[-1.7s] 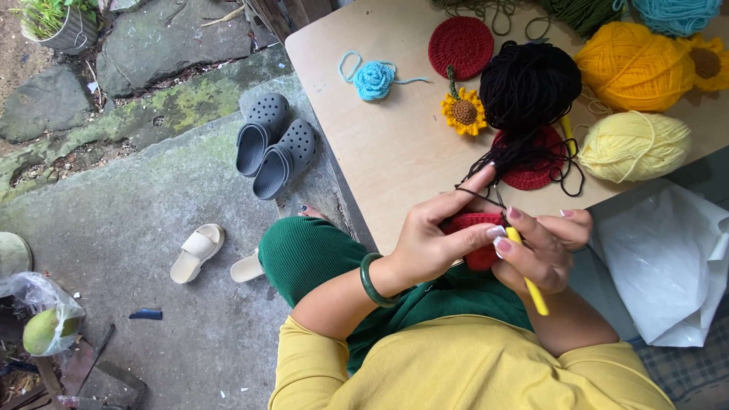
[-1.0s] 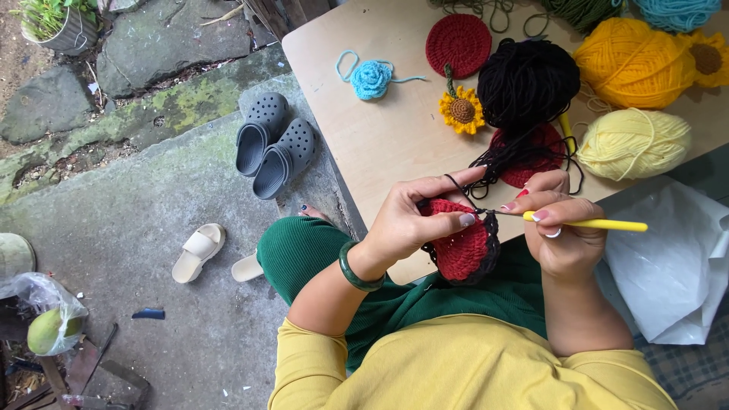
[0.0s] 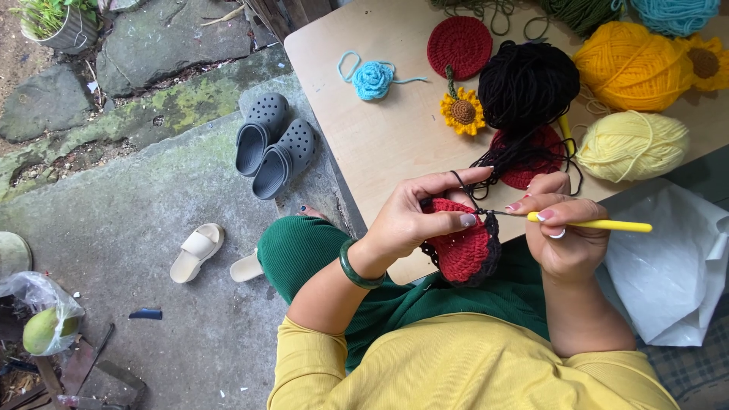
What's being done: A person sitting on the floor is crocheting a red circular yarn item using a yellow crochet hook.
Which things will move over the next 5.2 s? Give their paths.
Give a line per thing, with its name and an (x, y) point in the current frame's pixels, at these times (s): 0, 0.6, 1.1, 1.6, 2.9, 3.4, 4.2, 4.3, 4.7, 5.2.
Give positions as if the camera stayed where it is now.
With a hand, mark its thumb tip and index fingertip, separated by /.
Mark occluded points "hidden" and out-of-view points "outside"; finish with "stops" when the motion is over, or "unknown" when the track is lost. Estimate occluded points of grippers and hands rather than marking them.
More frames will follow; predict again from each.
red crocheted circle with black edging: (462, 246) (472, 233) (473, 232) (475, 243) (479, 243) (484, 239) (485, 222) (488, 213) (483, 242) (483, 212)
yellow crochet hook: (579, 222) (581, 201) (544, 233) (557, 225) (561, 217) (573, 192) (580, 252) (562, 258) (537, 267) (597, 212)
left hand: (473, 218)/(478, 207) (477, 211)/(478, 205) (487, 205)/(487, 185) (485, 217)/(479, 160) (484, 215)/(484, 163) (488, 224)/(497, 172) (470, 206)/(483, 201) (475, 200)/(486, 178) (492, 229)/(504, 169) (467, 200)/(480, 204)
right hand: (547, 226)/(545, 222) (555, 207)/(551, 201) (512, 222)/(501, 223) (530, 226)/(521, 226) (541, 221)/(532, 219) (572, 202)/(548, 199) (537, 241)/(528, 229) (528, 240)/(527, 230) (516, 241)/(513, 247) (565, 211)/(558, 204)

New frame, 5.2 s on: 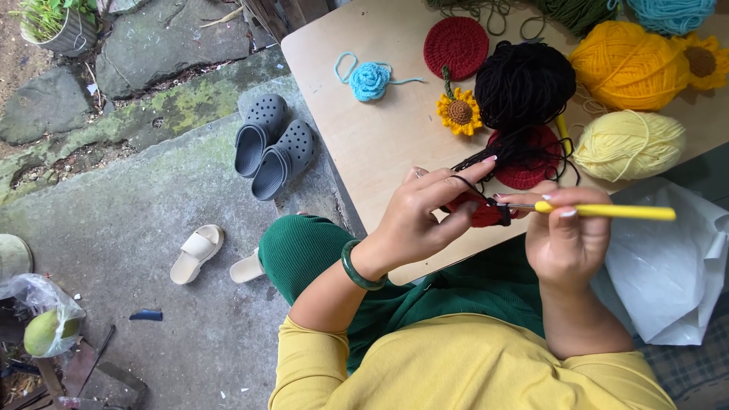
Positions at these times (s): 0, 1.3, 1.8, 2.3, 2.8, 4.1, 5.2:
red crocheted circle with black edging: (480, 212) (474, 243) (468, 244) (472, 244) (467, 248) (473, 245) (461, 254)
yellow crochet hook: (592, 211) (566, 233) (578, 225) (584, 219) (584, 222) (557, 237) (581, 213)
left hand: (464, 200)/(476, 204) (491, 217)/(491, 161) (480, 220)/(481, 211) (485, 219)/(486, 212) (481, 223)/(483, 217) (484, 219)/(476, 166) (481, 235)/(501, 189)
right hand: (561, 210)/(554, 203) (539, 239)/(529, 230) (549, 226)/(551, 222) (558, 223)/(554, 218) (556, 225)/(554, 221) (532, 238)/(524, 230) (551, 219)/(544, 216)

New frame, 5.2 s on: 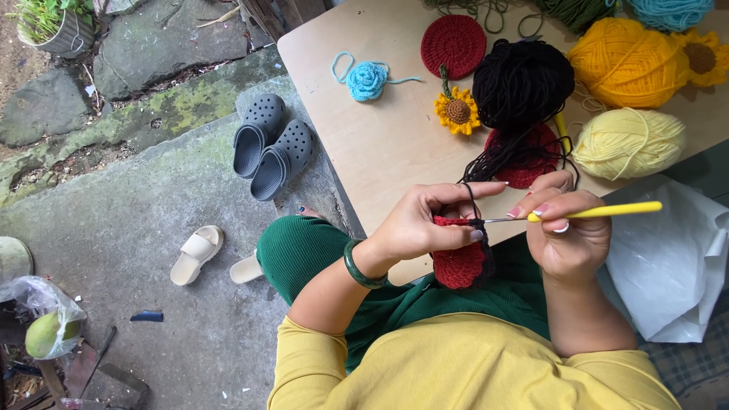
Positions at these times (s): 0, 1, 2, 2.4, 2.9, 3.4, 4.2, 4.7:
red crocheted circle with black edging: (460, 255) (476, 230) (462, 251) (471, 242) (457, 252) (467, 249) (450, 259) (458, 273)
yellow crochet hook: (581, 213) (538, 231) (580, 201) (538, 239) (566, 221) (539, 235) (558, 204) (557, 246)
left hand: (480, 236)/(500, 189) (485, 200)/(476, 151) (477, 227)/(487, 201) (482, 214)/(477, 217) (470, 222)/(484, 172) (474, 224)/(485, 162) (463, 229)/(488, 170) (468, 242)/(500, 167)
right hand: (550, 219)/(543, 217) (503, 216)/(495, 213) (558, 206)/(552, 199) (528, 227)/(501, 226) (542, 225)/(536, 222) (512, 227)/(504, 226) (544, 211)/(539, 205) (528, 244)/(530, 243)

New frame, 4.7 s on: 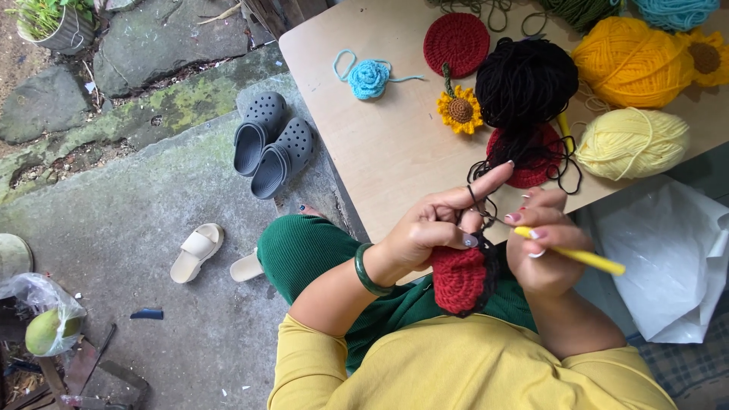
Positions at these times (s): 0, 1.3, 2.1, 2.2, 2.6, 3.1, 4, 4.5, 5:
red crocheted circle with black edging: (461, 273) (483, 227) (463, 230) (463, 229) (459, 223) (474, 249) (473, 237) (470, 243) (465, 247)
yellow crochet hook: (560, 247) (582, 198) (597, 200) (598, 209) (554, 236) (552, 258) (575, 197) (530, 264) (570, 229)
left hand: (471, 242)/(504, 168) (488, 218)/(483, 156) (473, 212)/(483, 197) (473, 211)/(480, 201) (474, 209)/(473, 203) (492, 229)/(485, 152) (486, 218)/(492, 174) (491, 218)/(490, 172) (485, 222)/(481, 164)
right hand: (532, 246)/(533, 244) (562, 205)/(570, 201) (555, 206)/(552, 206) (548, 210)/(543, 209) (515, 208)/(509, 221) (517, 249)/(518, 241) (555, 200)/(545, 192) (496, 246)/(501, 242) (549, 233)/(541, 228)

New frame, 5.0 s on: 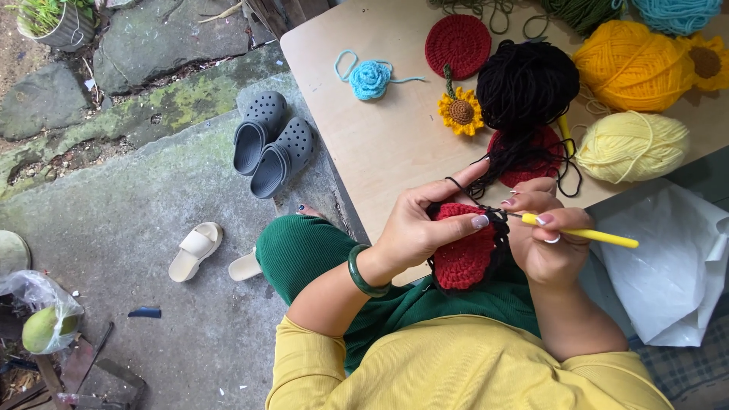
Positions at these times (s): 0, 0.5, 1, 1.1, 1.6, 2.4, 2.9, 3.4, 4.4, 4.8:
red crocheted circle with black edging: (465, 248) (454, 255) (448, 258) (447, 258) (463, 237) (471, 248) (465, 244) (468, 253) (467, 248) (476, 257)
yellow crochet hook: (569, 230) (582, 225) (582, 236) (584, 234) (548, 243) (578, 185) (589, 217) (579, 255) (560, 251) (531, 270)
left hand: (485, 223)/(480, 164) (476, 230)/(480, 224) (466, 234)/(474, 229) (465, 235)/(491, 210) (479, 218)/(487, 183) (479, 214)/(490, 179) (475, 213)/(483, 209) (481, 224)/(495, 164) (491, 232)/(499, 171) (501, 238)/(495, 168)
right hand: (548, 234)/(540, 229) (553, 232)/(552, 227) (551, 241)/(549, 239) (553, 238)/(547, 240) (517, 238)/(507, 226) (556, 196)/(551, 193) (546, 214)/(539, 214) (544, 243)/(544, 243) (527, 254)/(520, 235) (504, 259)/(504, 261)

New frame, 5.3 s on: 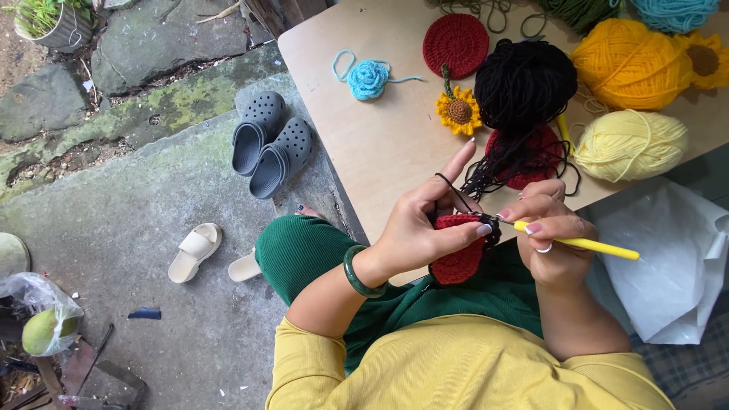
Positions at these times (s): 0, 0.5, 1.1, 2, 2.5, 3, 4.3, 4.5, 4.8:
red crocheted circle with black edging: (460, 253) (453, 252) (453, 255) (462, 254) (469, 261) (458, 256) (460, 188) (456, 190) (410, 188)
yellow crochet hook: (567, 239) (576, 232) (585, 236) (550, 243) (561, 245) (581, 241) (498, 123) (474, 121) (414, 132)
left hand: (489, 231)/(473, 141) (482, 229)/(481, 182) (483, 232)/(481, 154) (489, 233)/(485, 163) (495, 236)/(486, 165) (483, 227)/(484, 163) (436, 151)/(446, 149) (421, 149)/(430, 148) (383, 155)/(384, 158)
right hand: (536, 245)/(525, 241) (545, 233)/(540, 231) (550, 233)/(546, 234) (521, 242)/(507, 234) (534, 249)/(524, 241) (552, 233)/(554, 235) (464, 167)/(466, 148) (492, 146)/(479, 177) (421, 158)/(429, 152)

